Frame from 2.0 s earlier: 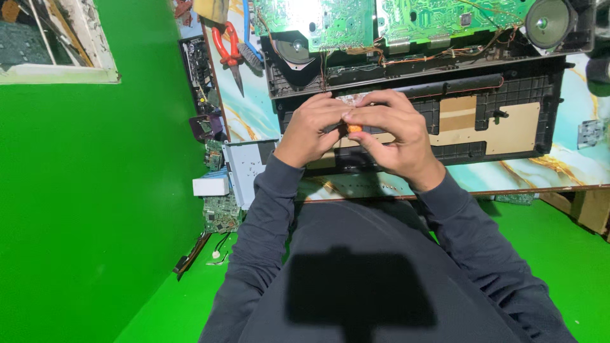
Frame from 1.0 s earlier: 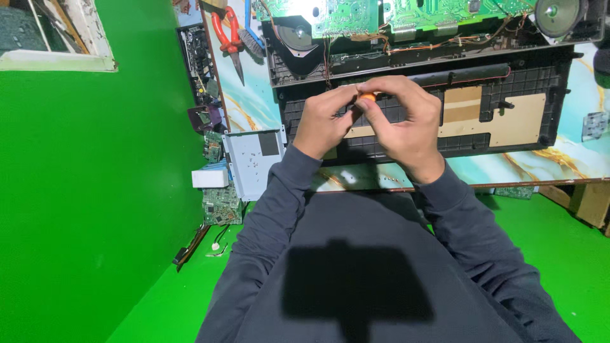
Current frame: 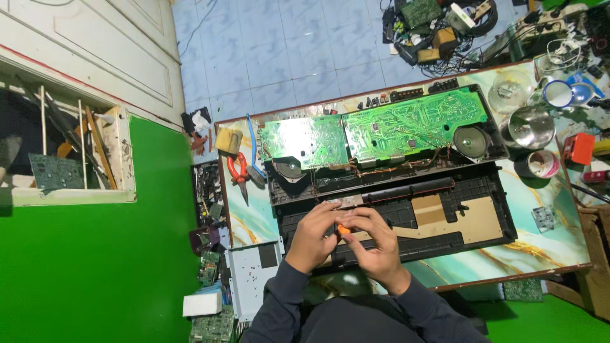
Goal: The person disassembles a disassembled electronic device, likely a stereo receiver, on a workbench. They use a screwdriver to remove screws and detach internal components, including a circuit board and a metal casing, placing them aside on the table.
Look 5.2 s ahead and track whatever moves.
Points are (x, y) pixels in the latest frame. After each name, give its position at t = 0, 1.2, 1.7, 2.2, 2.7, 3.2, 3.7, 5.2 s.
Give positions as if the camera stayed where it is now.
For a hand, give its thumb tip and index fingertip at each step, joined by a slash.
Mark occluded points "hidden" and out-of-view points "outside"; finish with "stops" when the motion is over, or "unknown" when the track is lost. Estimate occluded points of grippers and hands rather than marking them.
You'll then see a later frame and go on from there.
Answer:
orange-handled screwdriver: (343, 230) (347, 217) (346, 217) (342, 225) (348, 210) stops
left hand: (335, 232)/(343, 217) (349, 223)/(353, 204) (344, 222)/(352, 204) (346, 223)/(342, 209) (343, 221)/(347, 203) (343, 217)/(347, 203) (345, 217)/(348, 199) (341, 218)/(340, 203)
right hand: (345, 231)/(347, 220) (349, 222)/(350, 211) (350, 221)/(350, 210) (340, 228)/(342, 214) (348, 217)/(348, 204) (348, 217)/(347, 202) (349, 220)/(345, 207) (366, 218)/(358, 188)

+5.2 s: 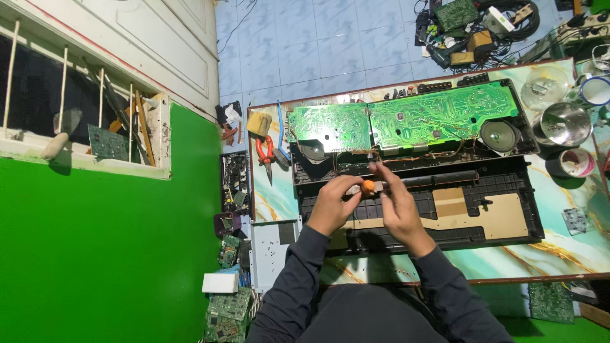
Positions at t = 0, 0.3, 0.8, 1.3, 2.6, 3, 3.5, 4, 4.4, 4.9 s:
orange-handled screwdriver: (367, 188) (377, 190) (384, 194) (373, 191) (395, 205) (395, 204) (400, 191) (380, 182) (379, 202) (395, 206)
left hand: (359, 194)/(359, 180) (369, 196)/(368, 183) (344, 197)/(345, 191) (347, 199)/(346, 193) (352, 198)/(354, 192) (353, 199)/(353, 193) (353, 197)/(349, 193) (374, 221)/(373, 220) (377, 241)/(379, 246) (392, 249)/(395, 256)
right hand: (384, 195)/(378, 165) (366, 206)/(361, 195) (358, 196)/(356, 190) (357, 196)/(356, 191) (359, 197)/(358, 192) (359, 196)/(359, 192) (359, 199)/(361, 196) (357, 244)/(353, 233) (391, 251)/(392, 241) (404, 263)/(404, 257)

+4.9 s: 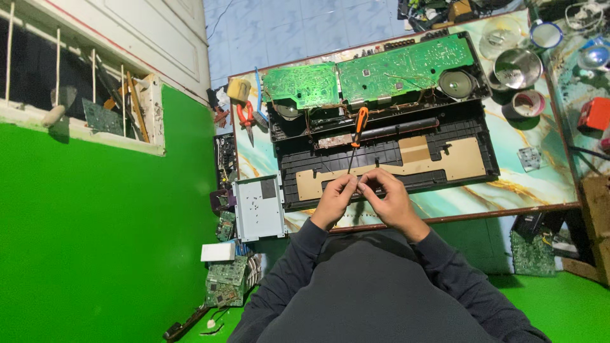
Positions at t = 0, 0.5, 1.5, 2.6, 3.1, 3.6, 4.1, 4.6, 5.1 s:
orange-handled screwdriver: (356, 143) (401, 149) (468, 165) (483, 170) (490, 169) (475, 173) (408, 182) (385, 164) (373, 147)
left hand: (355, 182)/(359, 190) (409, 190)/(410, 189) (471, 195)/(469, 193) (477, 193)/(470, 191) (475, 188)/(474, 194) (453, 192)/(452, 184) (368, 196)/(375, 181) (338, 155)/(336, 140) (339, 145)/(335, 141)
right hand: (361, 187)/(361, 183) (421, 191)/(421, 187) (489, 201)/(490, 194) (490, 191)/(493, 186) (495, 187)/(502, 181) (465, 186)/(459, 183) (383, 188)/(382, 181) (347, 151)/(345, 146) (346, 142)/(345, 138)

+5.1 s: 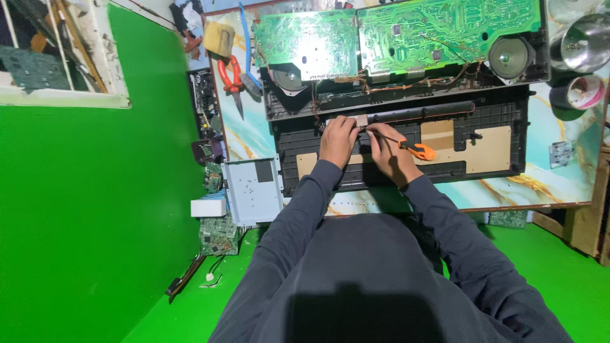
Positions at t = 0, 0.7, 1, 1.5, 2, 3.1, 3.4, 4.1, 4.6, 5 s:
orange-handled screwdriver: (404, 145) (394, 136) (379, 140) (384, 142) (383, 143) (368, 142) (364, 142) hidden hidden hidden
left hand: (358, 129)/(354, 125) (359, 129)/(357, 124) (358, 131)/(358, 124) (372, 148)/(385, 120) (370, 145)/(380, 131) (366, 143)/(372, 127) (368, 143)/(370, 130) (371, 136)/(373, 123) (369, 134)/(365, 126) (372, 132)/(367, 125)
right hand: (371, 134)/(370, 128) (369, 133)/(367, 126) (366, 136)/(363, 126) (366, 145)/(366, 138) (403, 143)/(401, 125) (374, 143)/(373, 133) (374, 135)/(371, 127) (378, 133)/(367, 119) (369, 131)/(367, 124) (374, 131)/(362, 118)

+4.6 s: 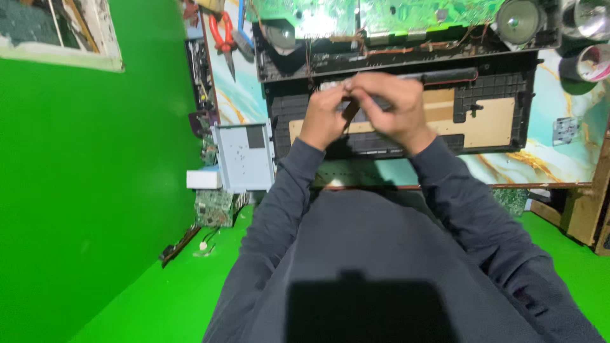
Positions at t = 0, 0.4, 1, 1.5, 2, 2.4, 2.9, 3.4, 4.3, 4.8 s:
orange-handled screwdriver: hidden hidden (369, 88) (361, 94) (364, 102) (366, 98) (369, 94) (370, 86) stops
left hand: (359, 99)/(356, 90) (363, 96)/(358, 89) (357, 96)/(364, 73) (364, 96)/(364, 82) (359, 102)/(359, 82) (363, 107)/(365, 89) (365, 101)/(367, 81) (369, 92)/(366, 75) (370, 92)/(370, 75) (367, 98)/(369, 78)
right hand: (355, 91)/(353, 82) (359, 90)/(346, 74) (371, 85)/(370, 69) (362, 94)/(367, 82) (361, 103)/(364, 91) (361, 104)/(367, 93) (369, 97)/(373, 81) (369, 84)/(372, 68) (363, 86)/(365, 60) (369, 82)/(374, 65)

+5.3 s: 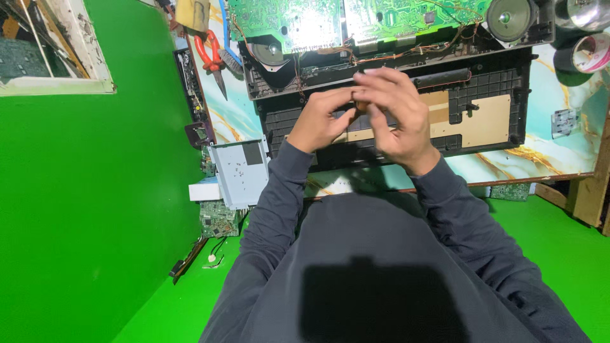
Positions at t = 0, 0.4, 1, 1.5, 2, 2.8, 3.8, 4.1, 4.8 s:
orange-handled screwdriver: (361, 106) (365, 104) (345, 125) (340, 107) (341, 114) (332, 66) (495, 164) (550, 152) (573, 133)
left hand: (357, 112)/(363, 90) (357, 114)/(362, 98) (360, 110)/(358, 100) (362, 92)/(350, 94) (365, 93)/(351, 97) (340, 92)/(341, 100) (506, 193)/(505, 186) (559, 184)/(557, 183) (569, 164)/(560, 164)
right hand: (365, 111)/(362, 95) (383, 112)/(364, 83) (377, 102)/(363, 95) (355, 118)/(355, 110) (353, 115)/(354, 106) (356, 113)/(358, 107) (532, 194)/(535, 187) (583, 194)/(590, 188) (592, 176)/(602, 170)

